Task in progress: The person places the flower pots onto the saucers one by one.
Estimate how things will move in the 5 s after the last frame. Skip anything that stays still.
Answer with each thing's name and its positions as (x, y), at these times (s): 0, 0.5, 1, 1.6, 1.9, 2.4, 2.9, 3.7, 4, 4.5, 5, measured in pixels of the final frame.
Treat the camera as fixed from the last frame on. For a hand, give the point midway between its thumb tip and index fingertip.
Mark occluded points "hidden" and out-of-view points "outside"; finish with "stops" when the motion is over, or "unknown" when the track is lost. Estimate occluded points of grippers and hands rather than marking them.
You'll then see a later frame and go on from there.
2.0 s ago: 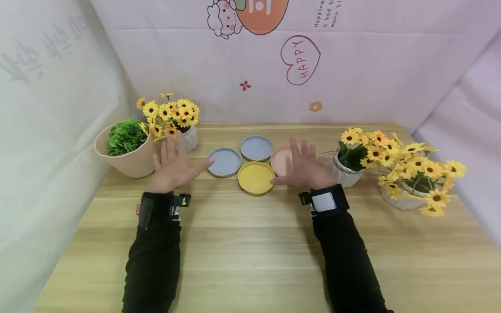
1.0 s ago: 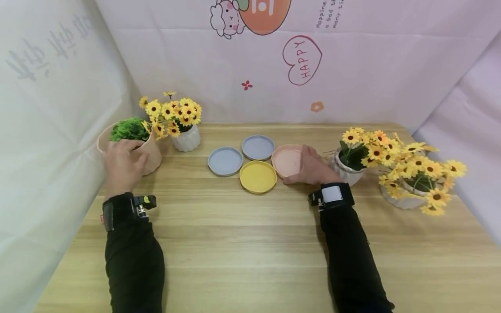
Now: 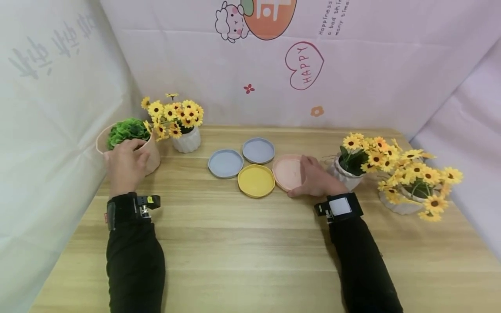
pink pot with green plant: (129, 148) (129, 147) (130, 147) (130, 147) (130, 147) (130, 148) (131, 151) (135, 162) (139, 172) (148, 183) (167, 192)
pink saucer: (291, 173) (292, 186) (287, 205) (262, 223) (253, 222) (247, 216) stops
left hand: (151, 147) (152, 147) (152, 147) (152, 147) (153, 147) (152, 148) (154, 150) (158, 167) (161, 178) (170, 192) (189, 206)
right hand: (299, 174) (301, 188) (296, 207) (270, 224) (261, 224) (254, 222) stops

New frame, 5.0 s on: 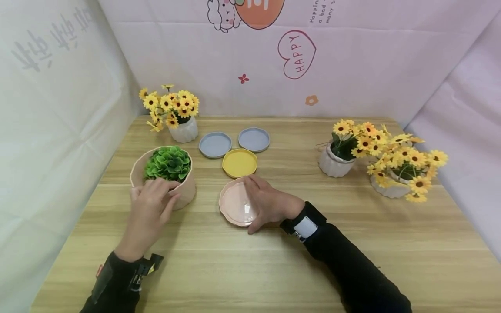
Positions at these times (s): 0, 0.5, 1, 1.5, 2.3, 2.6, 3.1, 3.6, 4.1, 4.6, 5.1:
pink pot with green plant: (164, 177) (183, 186) (189, 190) (202, 185) (244, 189) (247, 189) (247, 189) (247, 189) (247, 189) (251, 188) (265, 189)
pink saucer: (241, 202) (241, 201) (242, 202) (243, 202) (251, 210) (251, 210) hidden hidden hidden hidden hidden
left hand: (185, 192) (204, 205) (209, 211) (222, 211) (259, 212) (261, 213) (260, 212) (241, 192) (244, 192) (249, 192) (263, 192)
right hand: (248, 206) (248, 206) (249, 205) (249, 203) (265, 184) (269, 178) (264, 182) (262, 185) (259, 187) (263, 190) (276, 191)

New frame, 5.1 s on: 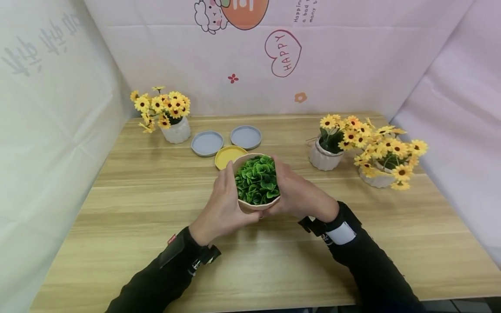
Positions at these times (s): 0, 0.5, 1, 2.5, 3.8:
pink pot with green plant: (256, 183) (269, 181) (276, 176) (283, 149) (284, 124)
pink saucer: hidden hidden hidden (278, 168) (280, 144)
left hand: (254, 187) (265, 182) (272, 176) (280, 146) (283, 119)
right hand: (267, 185) (281, 183) (285, 179) (298, 149) (301, 124)

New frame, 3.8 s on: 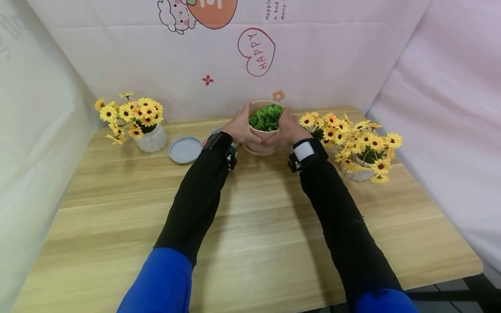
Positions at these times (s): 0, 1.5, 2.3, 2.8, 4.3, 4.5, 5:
yellow saucer: (211, 166) (211, 166) (211, 166) (212, 166) (216, 180) (218, 185) (220, 194)
left hand: (261, 120) (204, 137) (154, 146) (154, 131) stops
right hand: (281, 124) (253, 140) (223, 163) (219, 166) (224, 182) (225, 187) (228, 197)

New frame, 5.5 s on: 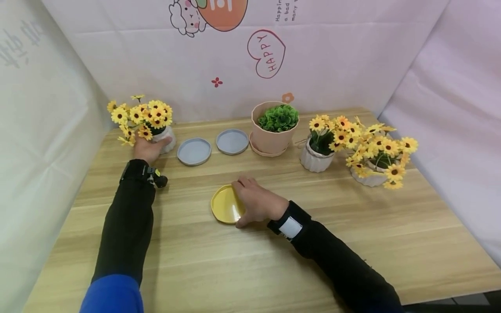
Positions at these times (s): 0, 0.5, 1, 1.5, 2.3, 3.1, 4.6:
white ribbed pot with yellow flowers: (152, 127) (151, 128) (149, 133) (148, 139) (148, 149) (150, 159) (172, 170)
left hand: (162, 131) (162, 132) (163, 136) (163, 140) (163, 150) (166, 162) (185, 172)

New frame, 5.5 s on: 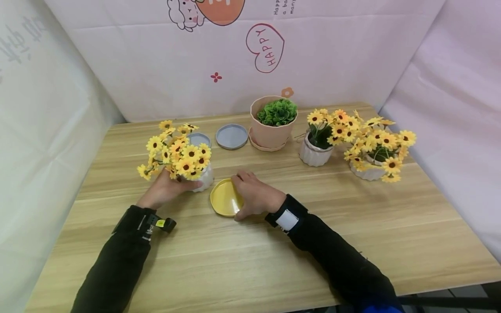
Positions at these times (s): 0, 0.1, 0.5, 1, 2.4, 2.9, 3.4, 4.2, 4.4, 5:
white ribbed pot with yellow flowers: (186, 163) (187, 164) (190, 162) (191, 162) (191, 161) (193, 162) (207, 169) (222, 182) (223, 183) (219, 182)
left hand: (200, 166) (201, 167) (206, 167) (208, 168) (208, 166) (212, 166) (224, 176) (237, 192) (237, 192) (240, 194)

